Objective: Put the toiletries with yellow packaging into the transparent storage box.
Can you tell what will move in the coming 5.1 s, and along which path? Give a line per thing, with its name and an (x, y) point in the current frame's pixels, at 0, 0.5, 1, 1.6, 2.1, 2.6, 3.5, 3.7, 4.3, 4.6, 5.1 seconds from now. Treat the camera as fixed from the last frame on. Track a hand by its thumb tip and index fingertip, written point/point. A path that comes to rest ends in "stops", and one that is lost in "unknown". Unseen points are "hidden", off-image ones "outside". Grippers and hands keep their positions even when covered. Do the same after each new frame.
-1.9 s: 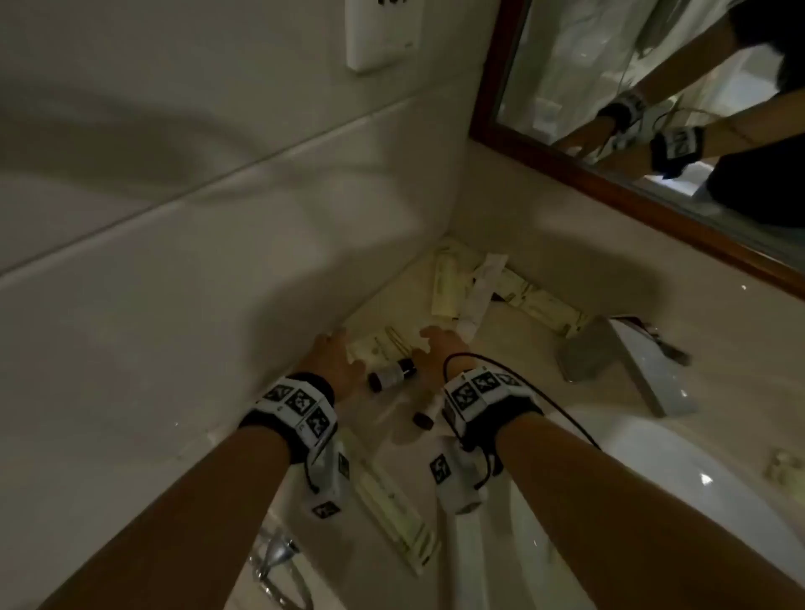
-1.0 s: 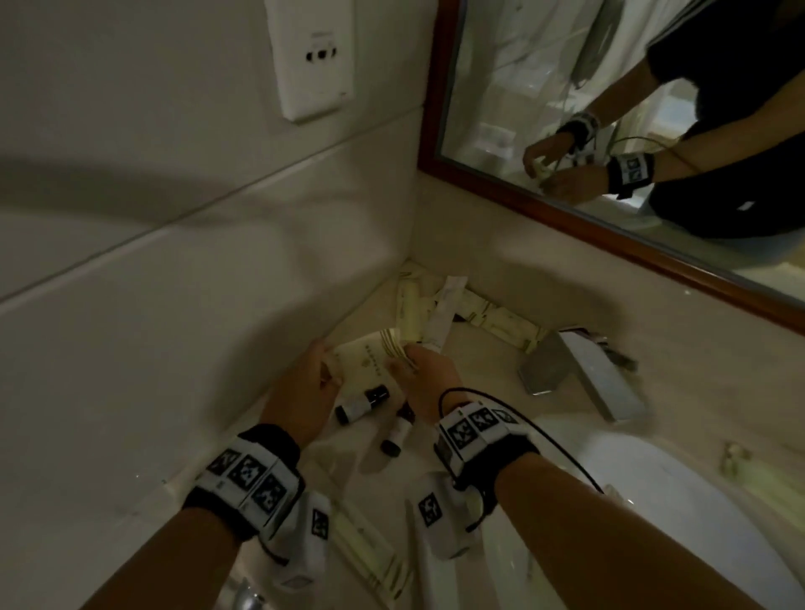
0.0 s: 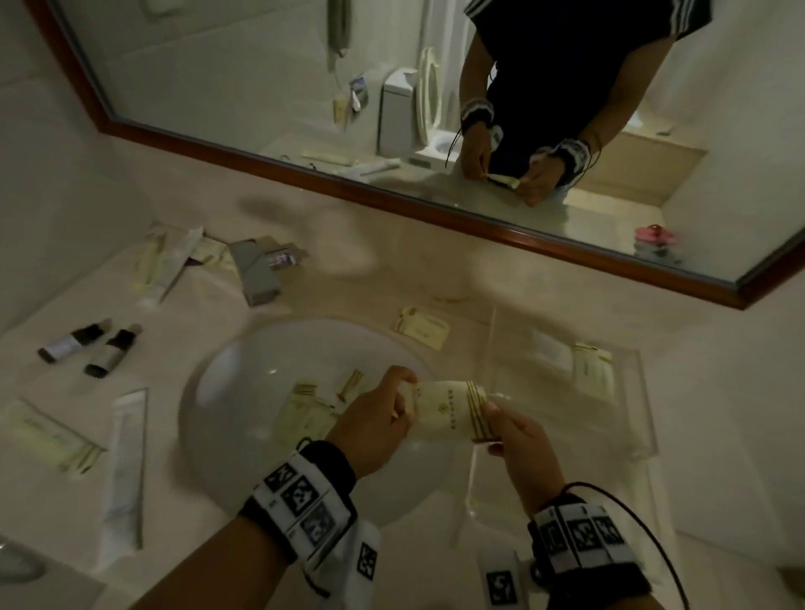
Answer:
small yellow sachet with stripes: (447, 410) (517, 459) (509, 454) (507, 449) (512, 459) (512, 459) (512, 459) (512, 459) (512, 459) (512, 459) hidden
small yellow sachet with stripes: (423, 327) (423, 327) (423, 327) (423, 327) (426, 326) (425, 342) (439, 343) (444, 343) (538, 437) (536, 454) (522, 451)
small yellow sachet with stripes: (594, 371) (594, 371) (594, 371) (594, 371) (594, 371) (593, 359) (586, 378) (586, 386) (600, 446) (591, 464) (582, 463)
left hand: (407, 411)/(416, 378) (492, 441)/(498, 412) (499, 442)/(500, 422) (493, 420)/(499, 407) (441, 346)/(443, 329) (415, 349)/(432, 317) (410, 335)/(423, 323) (436, 333)/(447, 321) (524, 444)/(527, 441) (507, 472)/(529, 464) (520, 466)/(528, 452)
right hand: (486, 400)/(465, 409) (555, 464)/(542, 469) (542, 464)/(542, 464) (537, 448)/(558, 461) (590, 385)/(604, 391) (574, 357)/(617, 364) (576, 401)/(593, 377) (569, 419)/(601, 378) (617, 487)/(620, 471) (613, 512)/(616, 494) (591, 520)/(593, 492)

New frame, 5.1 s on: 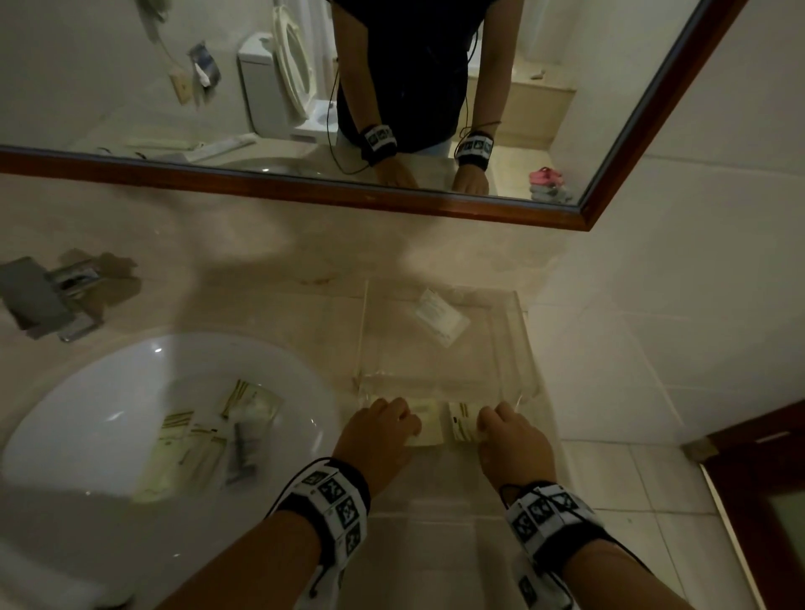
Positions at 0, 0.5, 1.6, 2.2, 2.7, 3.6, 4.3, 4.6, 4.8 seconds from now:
small yellow sachet with stripes: (200, 457) (200, 457) (200, 457) (206, 441) (216, 438) (176, 399) (331, 400) (391, 409) (425, 414)
small yellow sachet with stripes: (252, 402) (252, 402) (252, 402) (244, 399) (247, 406) (219, 389) (374, 395) (467, 415) (478, 420)
left hand: (408, 444)/(418, 425) (405, 435)/(418, 415) (125, 481)/(125, 464) (199, 448)/(177, 425) (213, 460)/(194, 425) (152, 421)/(171, 397) (297, 402)/(316, 386) (364, 419)/(390, 399) (385, 415)/(411, 393)
right hand: (489, 476)/(486, 448) (460, 431)/(469, 418) (218, 439)/(233, 431) (241, 405)/(259, 382) (236, 419)/(265, 386) (232, 388)/(240, 384) (396, 398)/(399, 392) (472, 418)/(480, 412) (493, 425)/(499, 421)

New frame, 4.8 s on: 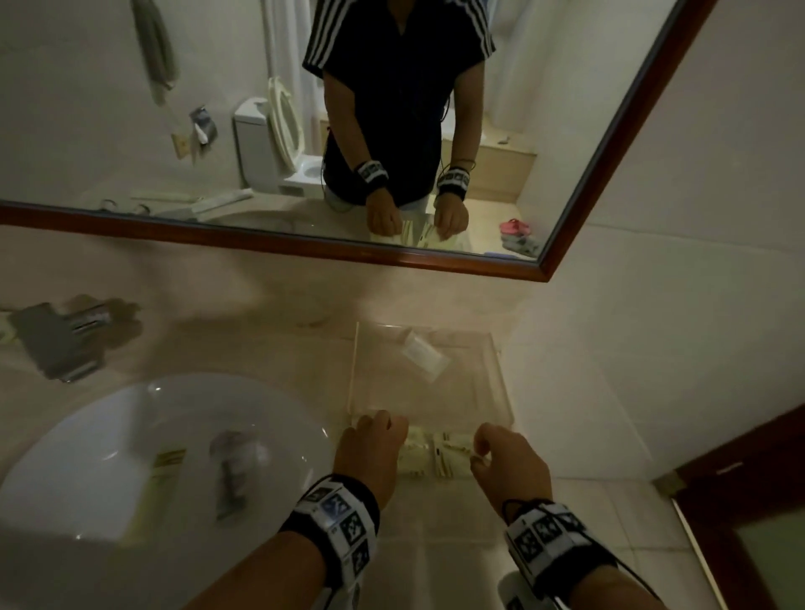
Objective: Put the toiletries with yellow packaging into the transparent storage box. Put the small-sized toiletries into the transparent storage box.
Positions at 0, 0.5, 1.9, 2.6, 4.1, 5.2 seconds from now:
small yellow sachet with stripes: (413, 443) (418, 452) (392, 450) stops
small yellow sachet with stripes: (459, 448) (456, 450) (433, 446) (447, 459) stops
small yellow sachet with stripes: outside outside outside outside outside (12, 329)
small yellow sachet with stripes: (20, 332) (20, 332) (20, 332) (20, 332) (20, 332) (55, 325)
left hand: (377, 446)/(400, 426) (396, 461)/(410, 442) (377, 454)/(378, 431) (119, 494)/(121, 469) outside outside/(11, 311)
right hand: (473, 452)/(478, 448) (468, 461)/(465, 452) (426, 438)/(429, 429) (205, 456)/(210, 467) outside (25, 346)/(54, 314)

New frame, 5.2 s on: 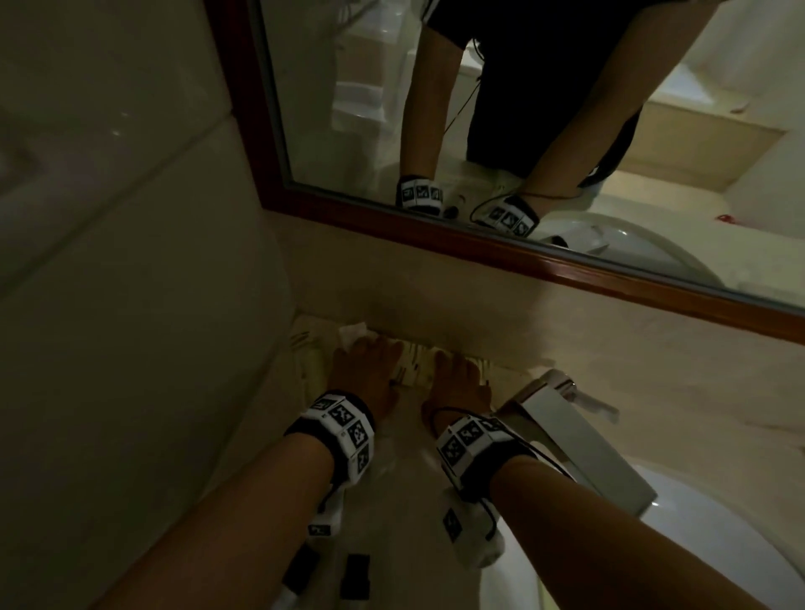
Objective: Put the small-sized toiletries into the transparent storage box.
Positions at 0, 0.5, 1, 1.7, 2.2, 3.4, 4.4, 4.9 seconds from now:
small yellow sachet with stripes: (405, 362) (406, 364) (420, 369) (441, 545) outside outside outside outside
small yellow sachet with stripes: (455, 369) (429, 392) (415, 434) (630, 607) outside outside outside outside
left hand: (392, 384)/(397, 337) (386, 374)/(389, 352) (400, 375)/(404, 360) (409, 541)/(420, 502) outside outside outside outside
right hand: (430, 392)/(442, 349) (432, 398)/(425, 365) (423, 457)/(414, 409) (517, 591)/(479, 523) outside outside outside outside

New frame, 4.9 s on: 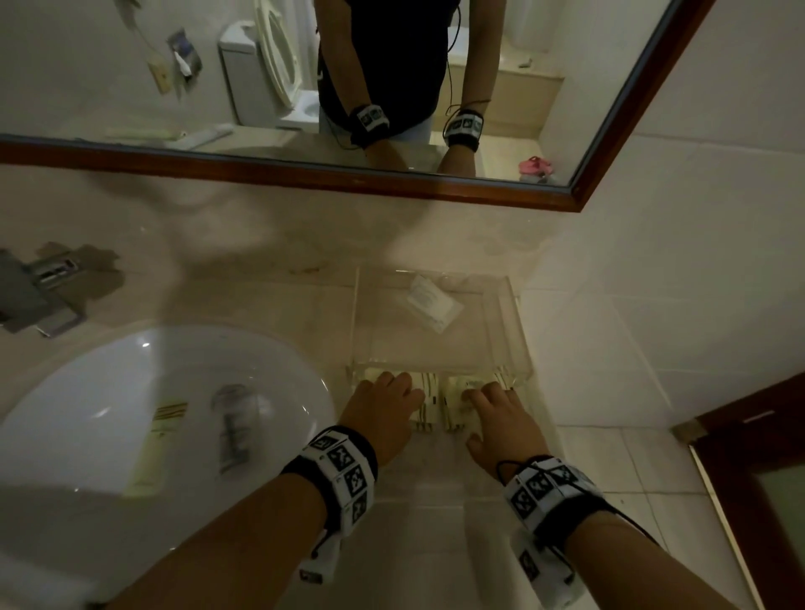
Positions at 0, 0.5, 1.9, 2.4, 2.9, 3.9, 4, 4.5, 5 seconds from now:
small yellow sachet with stripes: (409, 399) (386, 396) stops
small yellow sachet with stripes: (470, 400) (494, 397) stops
small yellow sachet with stripes: outside outside outside outside outside outside outside outside (118, 450)
left hand: (405, 415)/(417, 393) (334, 397)/(342, 372) outside outside outside outside outside outside (54, 453)/(61, 451)
right hand: (470, 434)/(462, 394) (395, 401)/(392, 381) outside outside outside outside outside outside (186, 426)/(196, 441)

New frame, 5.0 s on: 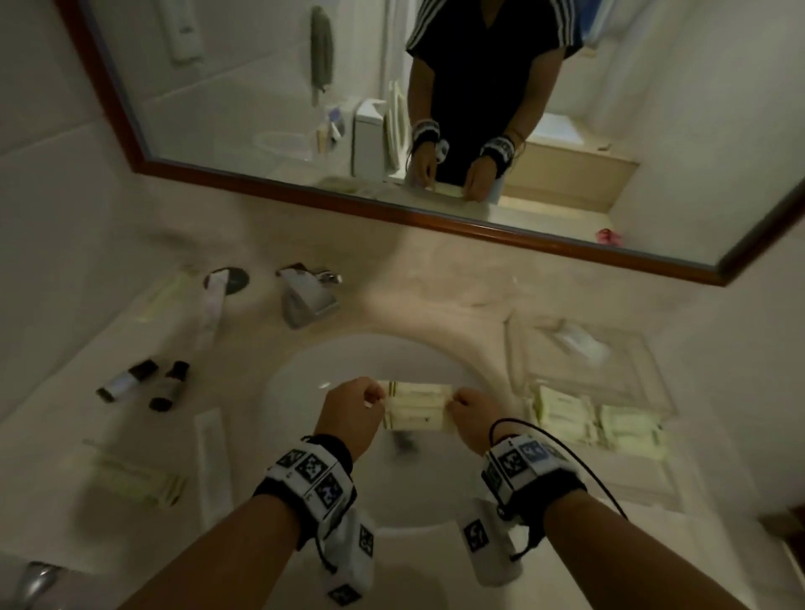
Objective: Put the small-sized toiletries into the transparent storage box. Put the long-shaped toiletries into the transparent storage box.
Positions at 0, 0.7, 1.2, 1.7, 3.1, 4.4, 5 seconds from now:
small yellow sachet with stripes: (416, 406) (605, 425) (613, 434) (610, 434) (633, 434) stops
narrow yellow packet with stripes: (342, 430) (342, 430) (342, 430) (342, 430) (344, 412) (351, 432) (426, 388)
left hand: (376, 401)/(382, 400) (585, 415)/(596, 416) (601, 421)/(608, 415) (603, 425)/(607, 413) (343, 438)/(337, 444) (333, 428)/(328, 430) (398, 371)/(398, 359)
right hand: (449, 399)/(447, 413) (635, 431)/(648, 420) (651, 435)/(648, 419) (651, 434)/(645, 422) (387, 386)/(392, 392) (373, 405)/(373, 400) (454, 400)/(446, 363)

